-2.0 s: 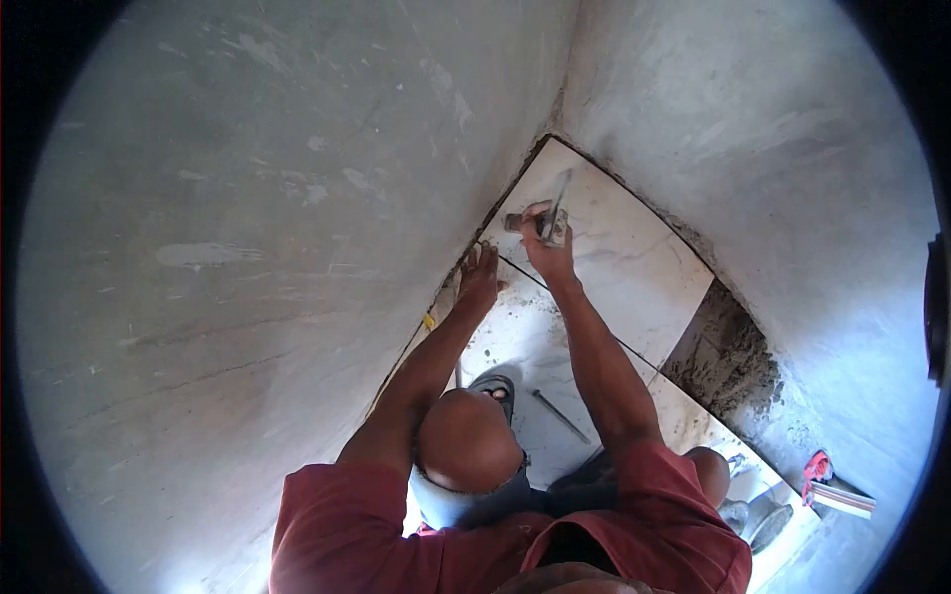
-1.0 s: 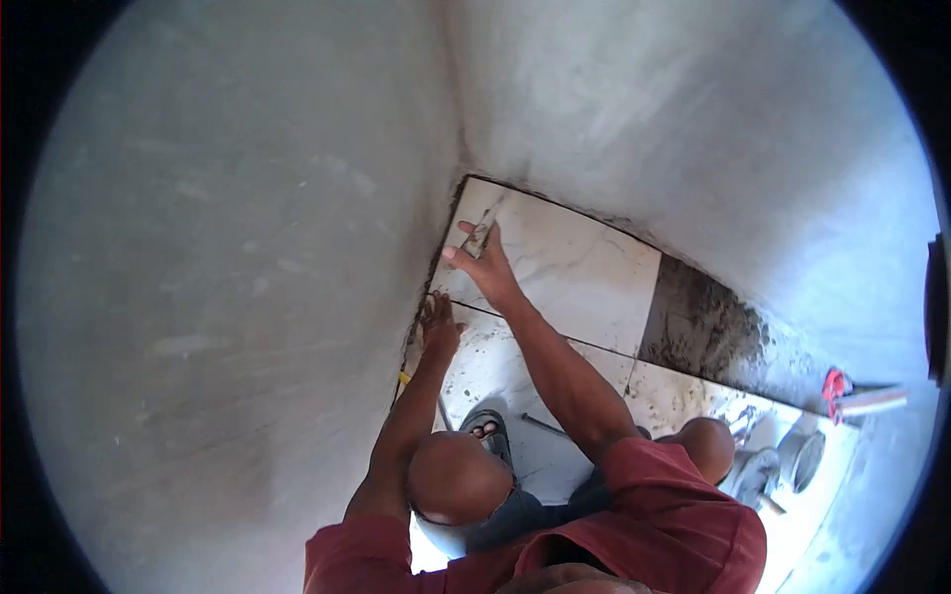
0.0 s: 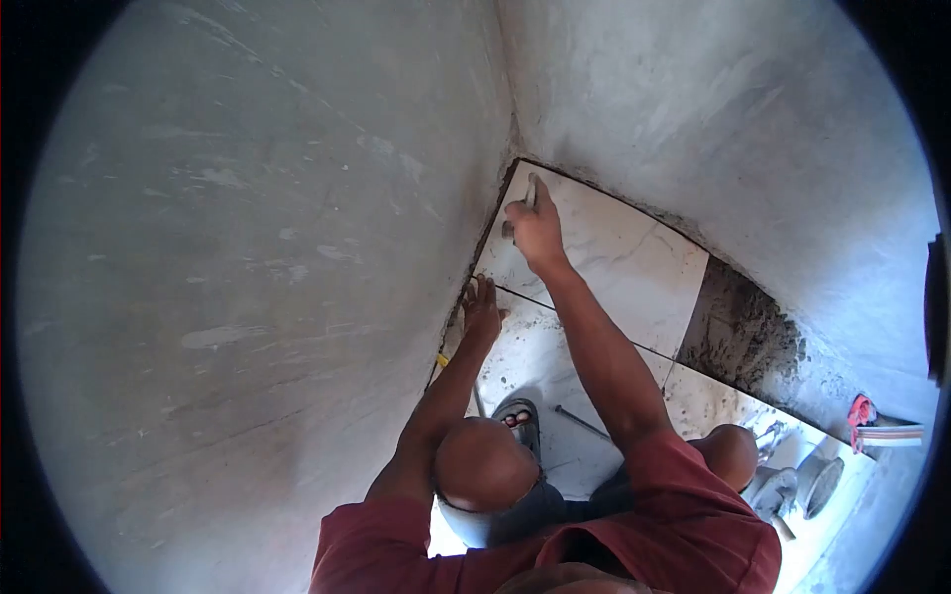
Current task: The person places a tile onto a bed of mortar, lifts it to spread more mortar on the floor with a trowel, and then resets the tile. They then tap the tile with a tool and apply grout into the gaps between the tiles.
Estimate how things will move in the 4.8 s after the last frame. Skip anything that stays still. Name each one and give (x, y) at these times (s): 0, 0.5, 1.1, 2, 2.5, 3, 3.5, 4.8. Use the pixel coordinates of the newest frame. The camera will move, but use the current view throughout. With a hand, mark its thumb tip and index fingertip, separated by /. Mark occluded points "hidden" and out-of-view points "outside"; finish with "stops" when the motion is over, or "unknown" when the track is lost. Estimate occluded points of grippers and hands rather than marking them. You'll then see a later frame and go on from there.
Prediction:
hammer with wooden handle: (519, 212) (524, 205) (557, 204) (656, 257) (698, 279) (701, 286) (645, 257) (542, 139)
right hand: (513, 201)/(530, 171) (517, 192)/(529, 167) (552, 183)/(564, 166) (661, 228)/(662, 216) (706, 250)/(710, 236) (714, 257)/(718, 244) (652, 226)/(661, 210) (532, 135)/(546, 120)

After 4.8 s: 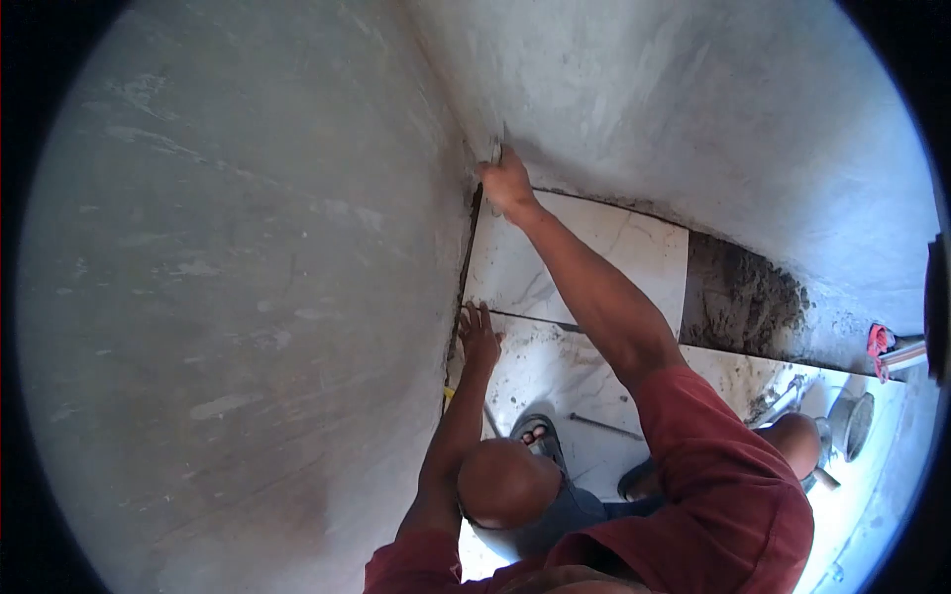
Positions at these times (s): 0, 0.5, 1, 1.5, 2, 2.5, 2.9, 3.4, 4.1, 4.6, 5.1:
hammer with wooden handle: (493, 160) (507, 161) (597, 188) (543, 187) (488, 235) (574, 249) (628, 257) (622, 260) (537, 246) (506, 254) (496, 230)
right hand: (483, 159)/(494, 140) (499, 167)/(519, 145) (585, 183)/(594, 166) (531, 188)/(537, 169) (474, 222)/(476, 212) (567, 204)/(568, 211) (625, 206)/(623, 211) (615, 225)/(613, 225) (526, 203)/(527, 210) (492, 214)/(495, 217) (485, 191)/(487, 189)

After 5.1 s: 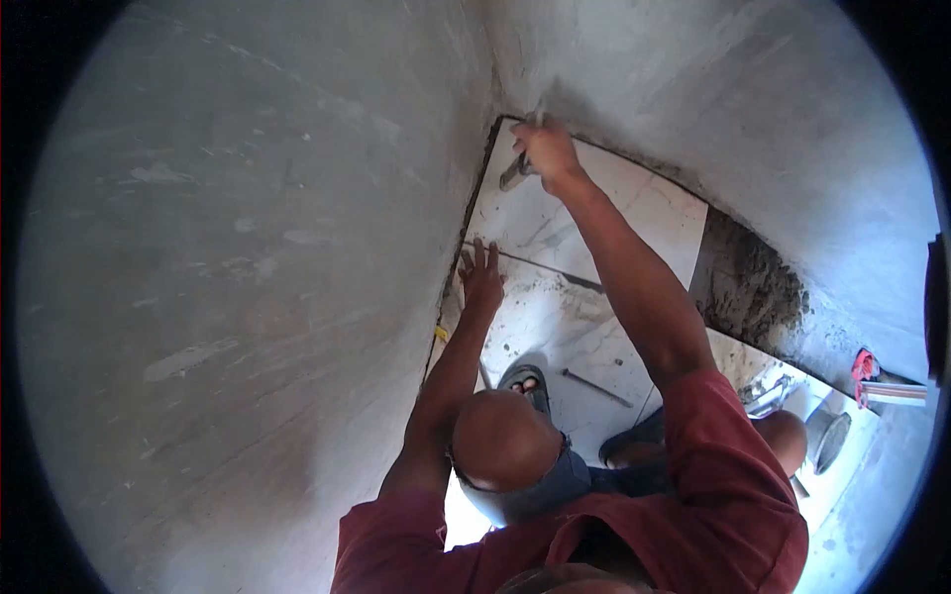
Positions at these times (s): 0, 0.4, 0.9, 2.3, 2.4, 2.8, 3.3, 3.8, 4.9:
hammer with wooden handle: (522, 165) (506, 170) (512, 181) (516, 166) (518, 159) (527, 136) (599, 150) (550, 157) (546, 210)
left hand: (504, 275)/(493, 239) (504, 274)/(491, 239) (504, 274)/(484, 239) (505, 280)/(490, 244) (504, 271)/(490, 234) (504, 279)/(489, 243) (504, 276)/(489, 239) (506, 275)/(488, 238) (505, 274)/(472, 233)
right hand: (517, 121)/(517, 120) (497, 127)/(497, 127) (501, 143)/(501, 137) (513, 122)/(515, 119) (505, 120)/(509, 116) (522, 104)/(521, 99) (590, 123)/(593, 109) (549, 124)/(547, 122) (527, 177)/(533, 170)

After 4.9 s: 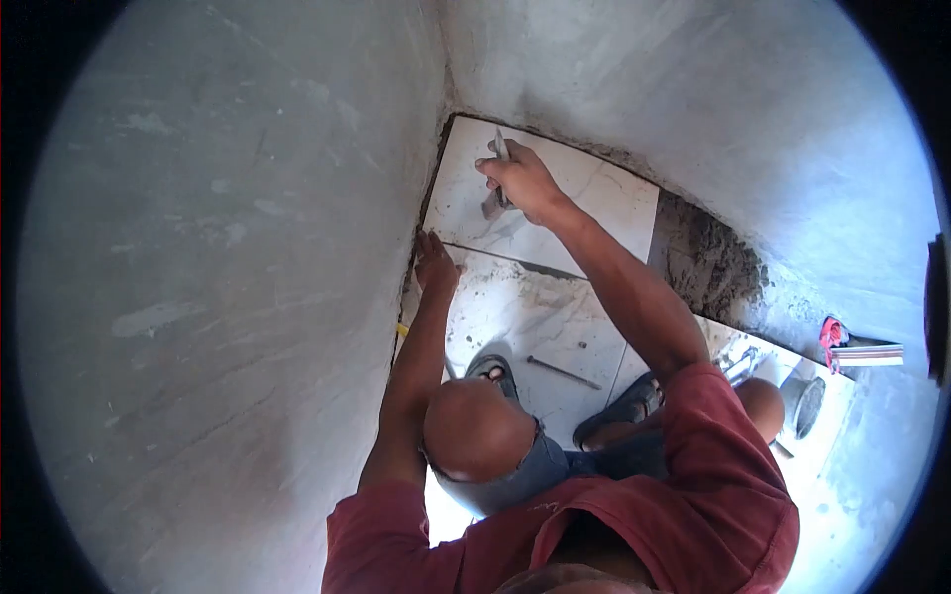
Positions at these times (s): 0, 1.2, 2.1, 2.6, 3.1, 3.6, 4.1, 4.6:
hammer with wooden handle: (499, 193) (455, 181) (474, 133) (482, 127) (465, 158) (459, 192) (468, 156) (478, 135)
right hand: (480, 162)/(486, 157) (447, 148)/(448, 141) (468, 99)/(474, 92) (474, 90)/(484, 83) (458, 116)/(464, 110) (443, 156)/(456, 144) (456, 117)/(462, 116) (470, 94)/(476, 95)

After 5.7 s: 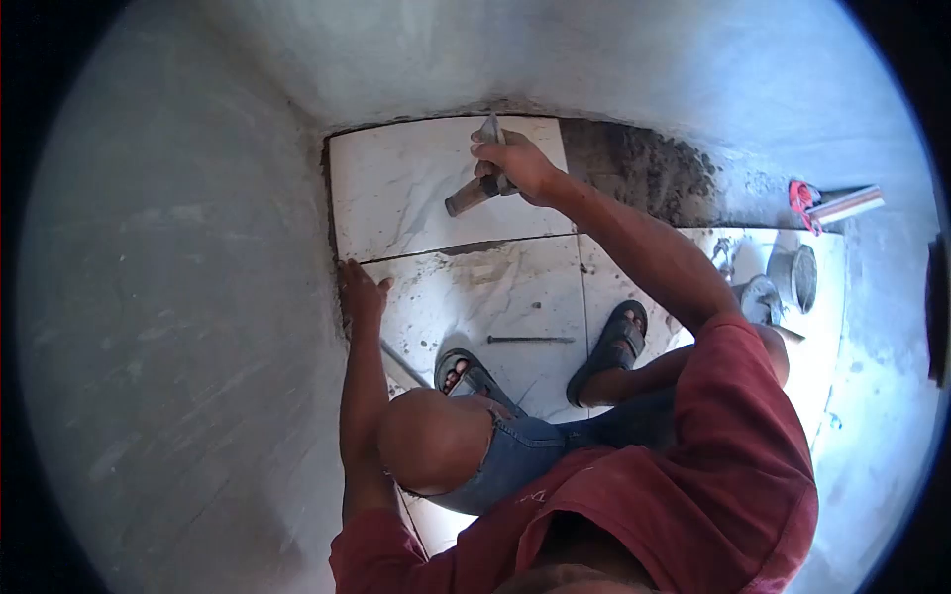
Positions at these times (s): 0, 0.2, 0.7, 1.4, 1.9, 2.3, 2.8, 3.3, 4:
hammer with wooden handle: (484, 184) (531, 198) (687, 252) (676, 298) (668, 304) (668, 304) (664, 297) (687, 233) (677, 218)
left hand: (391, 277)/(350, 256) (386, 277)/(349, 256) (415, 232)/(400, 191) (520, 229)/(520, 193) (584, 272)/(577, 234) (579, 270)/(578, 237) (567, 268)/(563, 232) stops
right hand: (474, 144)/(471, 141) (523, 169)/(516, 158) (707, 238)/(695, 222) (710, 295)/(694, 283) (706, 306)/(692, 294) (707, 303)/(694, 293) (711, 300)/(696, 298) (724, 227)/(715, 210) (705, 206)/(695, 208)

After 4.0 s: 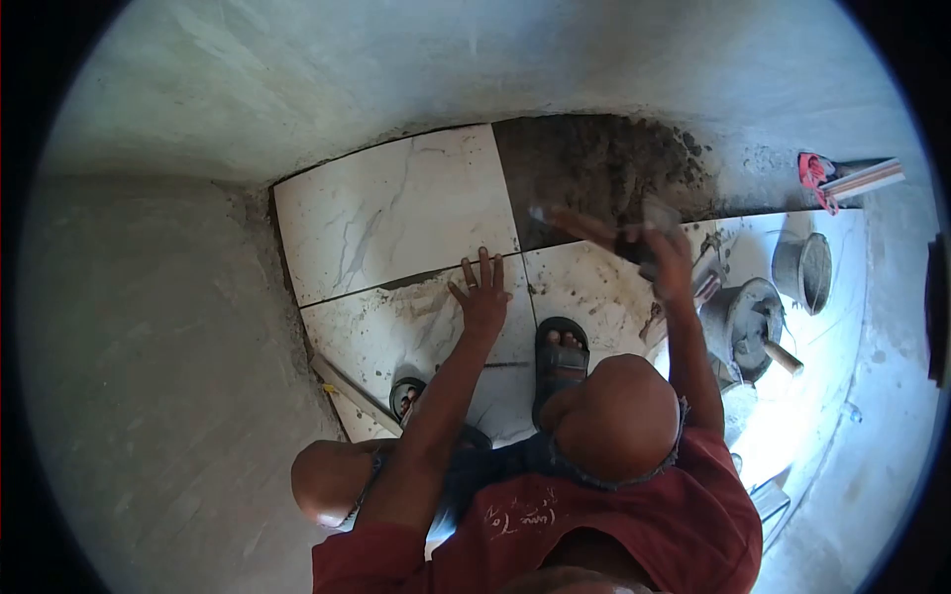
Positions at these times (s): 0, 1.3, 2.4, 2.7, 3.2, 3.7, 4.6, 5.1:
hammer with wooden handle: (612, 239) (588, 149) (585, 153) (580, 152) (608, 141) (618, 146) (598, 171) (639, 193)
right hand: (649, 220)/(638, 223) (608, 137)/(609, 114) (607, 151)/(602, 133) (603, 135)/(603, 118) (641, 123)/(634, 104) (647, 128)/(639, 105) (621, 148)/(617, 129) (659, 183)/(654, 155)

